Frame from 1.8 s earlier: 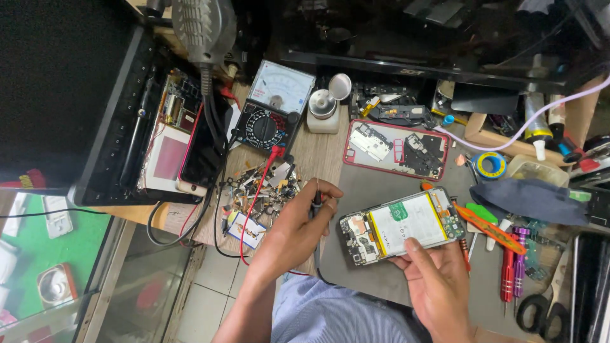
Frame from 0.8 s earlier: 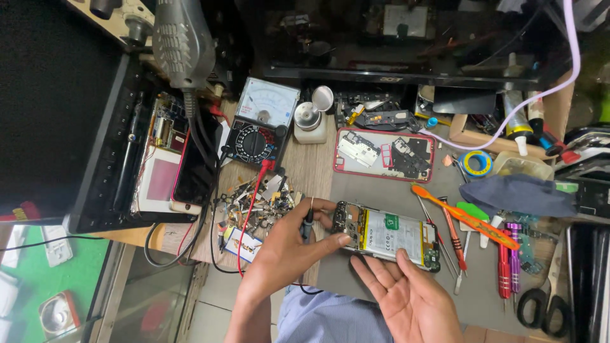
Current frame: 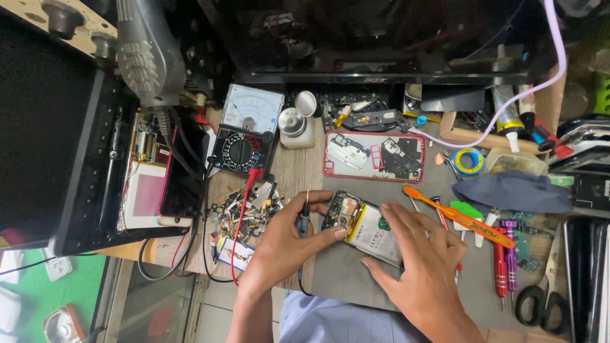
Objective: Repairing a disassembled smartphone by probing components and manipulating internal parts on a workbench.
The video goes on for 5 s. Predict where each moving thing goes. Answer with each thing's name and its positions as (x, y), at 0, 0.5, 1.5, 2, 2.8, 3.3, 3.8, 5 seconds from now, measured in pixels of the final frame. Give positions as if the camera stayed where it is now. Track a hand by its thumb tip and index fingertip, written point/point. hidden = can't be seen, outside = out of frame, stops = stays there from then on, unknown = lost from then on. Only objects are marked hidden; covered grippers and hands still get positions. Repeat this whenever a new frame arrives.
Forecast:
opened smartphone with exposed battery: (374, 231) (369, 242) stops
gray multimeter probe with red tip and lead: hidden (301, 220) (330, 267) (281, 286) (297, 266) (306, 255) (308, 270) (309, 271)
gray multimeter probe with black tip and lead: (303, 225) (309, 222) (439, 243) (426, 265) (423, 262) (422, 249) (418, 249) (414, 249)
left hand: (341, 232)/(332, 197) (330, 222)/(327, 197) (328, 259)/(289, 215) (299, 226)/(302, 228) (341, 242)/(338, 230) (331, 233)/(324, 223) (332, 248)/(328, 240) (336, 247)/(336, 235)
right hand: (366, 259)/(384, 211) (355, 265)/(377, 219) (455, 270)/(436, 228) (415, 258)/(412, 251) (398, 246)/(396, 227) (390, 234)/(386, 223) (383, 235)/(378, 227) (380, 235)/(375, 227)

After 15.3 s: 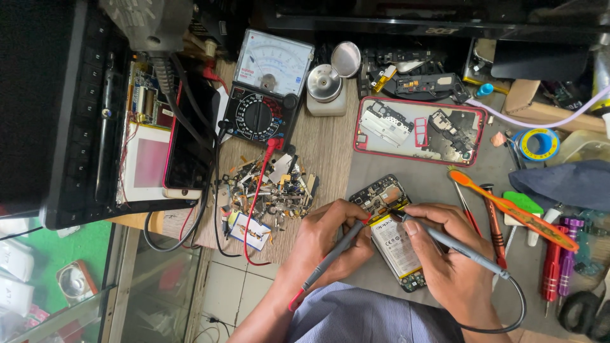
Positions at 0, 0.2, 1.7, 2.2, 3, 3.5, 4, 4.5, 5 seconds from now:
gray multimeter probe with red tip and lead: (332, 256) (331, 257) hidden hidden (335, 272) (342, 273) (343, 273) (347, 270) (348, 268)
gray multimeter probe with black tip and lead: (455, 244) (456, 245) (449, 247) (447, 243) (460, 250) (471, 228) (480, 241) (469, 239) (464, 235)
right hand: (414, 223)/(410, 211) (414, 224)/(410, 213) (416, 226)/(412, 212) (413, 221)/(408, 209) (422, 233)/(420, 214) (421, 210)/(412, 207) (431, 216)/(426, 211) (422, 214)/(418, 209) (417, 212)/(413, 207)

